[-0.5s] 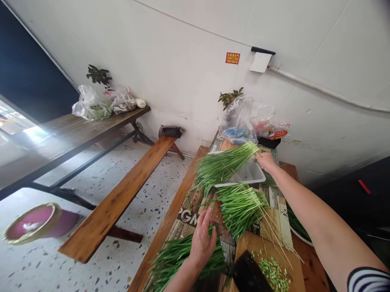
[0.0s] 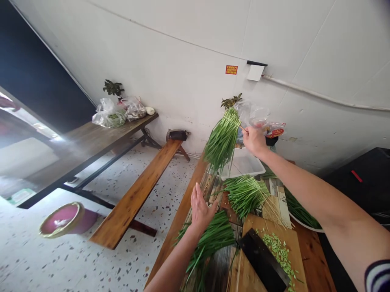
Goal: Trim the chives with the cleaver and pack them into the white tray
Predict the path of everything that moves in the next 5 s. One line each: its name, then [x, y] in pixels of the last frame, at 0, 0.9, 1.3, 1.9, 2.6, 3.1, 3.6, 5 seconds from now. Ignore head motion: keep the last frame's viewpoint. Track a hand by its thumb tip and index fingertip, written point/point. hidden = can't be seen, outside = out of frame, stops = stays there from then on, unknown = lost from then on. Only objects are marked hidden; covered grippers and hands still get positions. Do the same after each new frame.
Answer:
cleaver with wooden handle: [263, 260] [263, 260] [263, 260] [263, 260] [263, 260] [262, 263] [286, 265] [283, 291]
large bunch of long chives: [223, 140] [209, 270] [201, 232] [232, 222] [230, 232] stops
left hand: [215, 199]/[196, 182] outside outside/[172, 274] [231, 248]/[235, 223] outside outside outside outside

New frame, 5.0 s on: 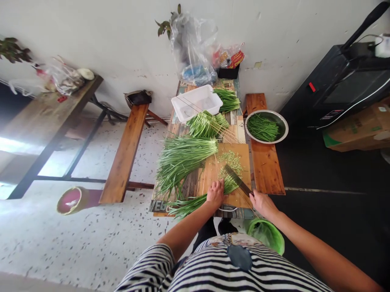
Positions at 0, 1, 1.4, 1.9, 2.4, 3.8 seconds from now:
cleaver with wooden handle: [236, 179] [228, 189] [223, 192] [218, 188] [217, 186] [278, 182]
small bundle of chives: [206, 197] [215, 190] [212, 191] [214, 184] [223, 180] [231, 176]
left hand: [227, 194]/[225, 179] [219, 198]/[211, 184] [208, 198]/[208, 187] [206, 196]/[207, 186] [187, 184]/[188, 182] [229, 188]/[224, 169]
right hand: [251, 194]/[252, 197] [241, 209]/[243, 214] [232, 211]/[234, 214] [223, 202]/[225, 206] [225, 203]/[227, 207] [285, 203]/[287, 206]

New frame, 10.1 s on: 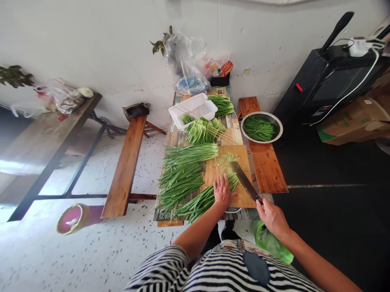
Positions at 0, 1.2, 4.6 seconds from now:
cleaver with wooden handle: [244, 180] [204, 190] hidden
small bundle of chives: [208, 196] [213, 183] [186, 119]
left hand: [233, 191]/[224, 174] [203, 199]/[202, 192] unknown
right hand: [257, 202]/[259, 206] [214, 205]/[217, 207] unknown

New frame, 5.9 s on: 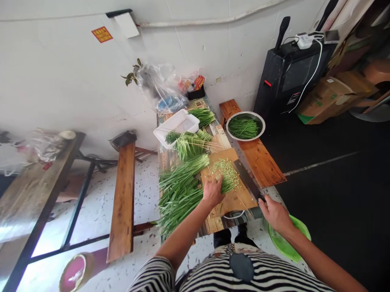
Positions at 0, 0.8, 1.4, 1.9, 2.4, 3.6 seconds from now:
cleaver with wooden handle: [247, 179] [233, 187] [229, 182] [217, 207] [205, 210] [199, 205]
small bundle of chives: [206, 192] [206, 204] [204, 211] [208, 211] [209, 204] [208, 196]
left hand: [224, 194]/[221, 175] [224, 194]/[221, 183] [228, 201]/[218, 185] [213, 216]/[204, 203] [207, 217]/[198, 206] [172, 211]/[175, 206]
right hand: [259, 200]/[260, 204] [247, 201]/[250, 204] [243, 196]/[246, 198] [233, 223]/[235, 226] [220, 226]/[223, 227] [210, 219]/[214, 220]

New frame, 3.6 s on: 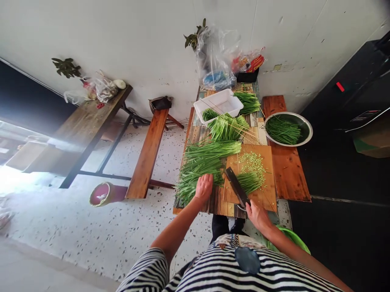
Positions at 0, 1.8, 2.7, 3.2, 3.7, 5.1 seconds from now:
cleaver with wooden handle: [236, 187] hidden hidden hidden [274, 164] [311, 199]
small bundle of chives: [249, 182] [231, 143] [218, 106] [214, 95] [216, 93] hidden
left hand: [210, 181]/[212, 178] [231, 140]/[222, 130] unknown

